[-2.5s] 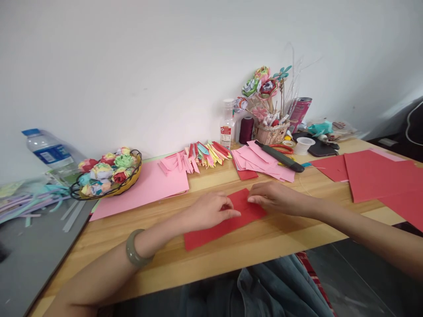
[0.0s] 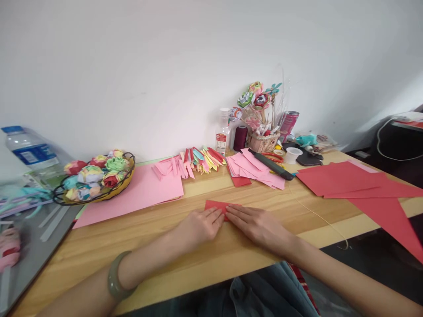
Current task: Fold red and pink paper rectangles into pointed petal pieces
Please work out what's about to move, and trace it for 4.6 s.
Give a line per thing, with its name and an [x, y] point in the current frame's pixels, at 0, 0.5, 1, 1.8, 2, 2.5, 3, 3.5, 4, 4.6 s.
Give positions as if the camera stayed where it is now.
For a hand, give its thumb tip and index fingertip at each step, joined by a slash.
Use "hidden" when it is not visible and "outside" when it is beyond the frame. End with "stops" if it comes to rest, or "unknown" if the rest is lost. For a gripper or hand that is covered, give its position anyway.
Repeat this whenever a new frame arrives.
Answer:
small red paper rectangle: [222, 210] [222, 204] [222, 196] [223, 194] [223, 194] [223, 194] [224, 195] [222, 192] [222, 193] [223, 206]
left hand: [215, 220]/[223, 216] [204, 214]/[208, 211] [212, 203]/[209, 206] [207, 197]/[208, 198] [207, 196]/[208, 198] [206, 193]/[207, 197] [211, 197]/[218, 193] [214, 200]/[219, 194] [216, 202]/[220, 196] [214, 219]/[219, 208]
right hand: [237, 223]/[226, 214] [243, 205]/[235, 204] [235, 193]/[233, 199] [233, 189]/[235, 187] [233, 188]/[235, 189] [233, 189]/[236, 192] [235, 189]/[236, 194] [239, 192]/[225, 191] [236, 205]/[223, 199] [241, 216]/[228, 209]

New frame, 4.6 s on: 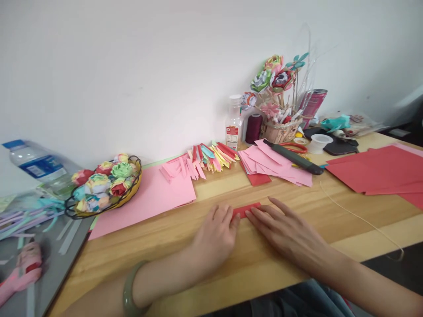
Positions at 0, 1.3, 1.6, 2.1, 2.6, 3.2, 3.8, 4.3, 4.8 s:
small red paper rectangle: [242, 212] [243, 214] [244, 215] [247, 211] [235, 226] [225, 210] stops
left hand: [232, 227]/[236, 214] [218, 232]/[227, 223] [216, 231]/[227, 223] [217, 230]/[228, 220] [226, 234]/[233, 219] [212, 221]/[225, 198] [217, 232]/[219, 232] [216, 236]/[221, 229] [213, 234]/[221, 228]
right hand: [264, 224]/[248, 215] [283, 226]/[262, 212] [269, 217]/[265, 200] [256, 217]/[249, 207] [236, 249]/[227, 235] [232, 224]/[226, 229] [228, 221]/[228, 225] [228, 218]/[229, 223] [228, 217]/[227, 219]

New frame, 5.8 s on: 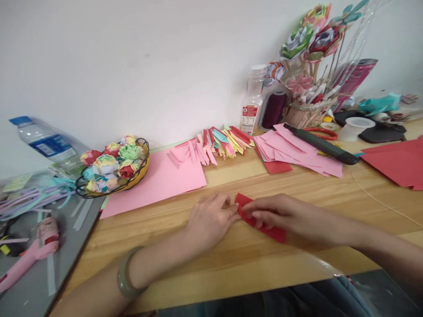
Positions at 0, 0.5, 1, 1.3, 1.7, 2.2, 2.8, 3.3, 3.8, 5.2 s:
small red paper rectangle: [260, 221] [264, 225] [262, 228] [262, 228] [262, 228] [262, 227] [264, 227] [262, 226] [266, 230] [245, 197]
left hand: [241, 215]/[236, 210] [241, 213]/[242, 212] [239, 214]/[238, 212] [239, 214]/[240, 212] [237, 212]/[239, 210] [237, 211]/[238, 210] [241, 215]/[244, 213] [240, 214]/[245, 212] [234, 214]/[245, 213] [231, 208]/[241, 211]
right hand: [253, 217]/[246, 224] [251, 199]/[250, 202] [253, 207]/[246, 208] [253, 208]/[245, 207] [253, 207]/[245, 207] [255, 209]/[246, 208] [256, 208]/[247, 205] [257, 211]/[248, 208] [263, 213]/[253, 210] [261, 216]/[249, 215]

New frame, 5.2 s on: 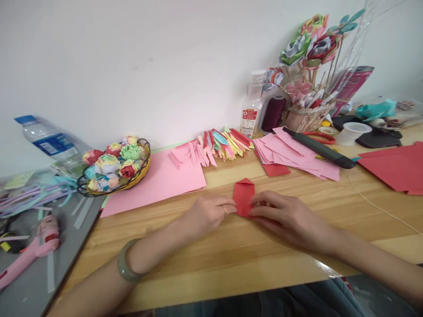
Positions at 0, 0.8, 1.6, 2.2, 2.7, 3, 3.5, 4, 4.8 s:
small red paper rectangle: [243, 198] [241, 198] [240, 198] [240, 197] [250, 208] [247, 207] [255, 226] stops
left hand: [229, 208]/[239, 212] [235, 218]/[234, 218] [234, 217]/[230, 221] [240, 216]/[234, 217] [234, 210]/[229, 209] [234, 217]/[236, 213] [234, 217]/[241, 211] [236, 215]/[239, 209] [243, 213]/[238, 210]
right hand: [259, 216]/[247, 215] [246, 211]/[247, 216] [243, 205]/[246, 212] [243, 206]/[246, 211] [255, 233]/[240, 223] [249, 223]/[241, 222] [247, 201]/[247, 204] [250, 211]/[243, 208] [250, 211]/[244, 211]

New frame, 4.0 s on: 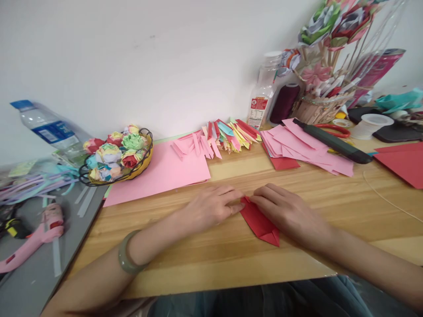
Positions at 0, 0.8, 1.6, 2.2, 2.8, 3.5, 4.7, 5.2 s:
small red paper rectangle: [260, 221] [261, 223] [260, 223] [260, 223] [262, 210] [248, 196] stops
left hand: [243, 208]/[245, 203] [250, 207]/[244, 204] [247, 206]/[239, 209] [247, 208]/[245, 207] [245, 208]/[245, 202] [242, 209]/[244, 210] [243, 214]/[244, 215] [244, 214]/[245, 214]
right hand: [258, 205]/[249, 202] [257, 205]/[250, 205] [257, 208]/[253, 209] [259, 208]/[250, 205] [279, 209]/[268, 208] [254, 212]/[252, 206] [254, 213]/[255, 219] [253, 210]/[253, 217]

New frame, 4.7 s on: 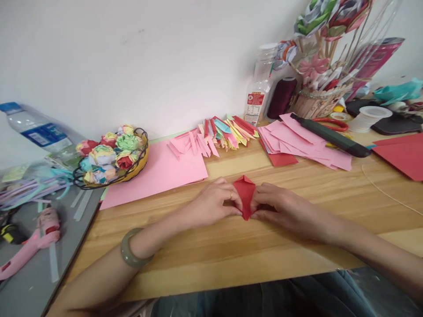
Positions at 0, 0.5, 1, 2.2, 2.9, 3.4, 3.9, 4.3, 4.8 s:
small red paper rectangle: [245, 195] [245, 196] [245, 195] [245, 194] [244, 194] [241, 196] [249, 197] [256, 192] [248, 177]
left hand: [242, 212]/[242, 213] [243, 212]/[243, 212] [243, 209]/[242, 211] [238, 208]/[240, 208] [240, 218]/[247, 216] [241, 228]/[247, 217] [239, 227]/[245, 217] [241, 215]/[250, 210] [224, 196]/[235, 189]
right hand: [252, 211]/[253, 217] [252, 208]/[251, 214] [252, 208]/[253, 214] [254, 205]/[253, 209] [261, 213]/[243, 213] [270, 218]/[248, 205] [274, 223]/[251, 214] [279, 199]/[260, 177] [273, 188]/[259, 178]

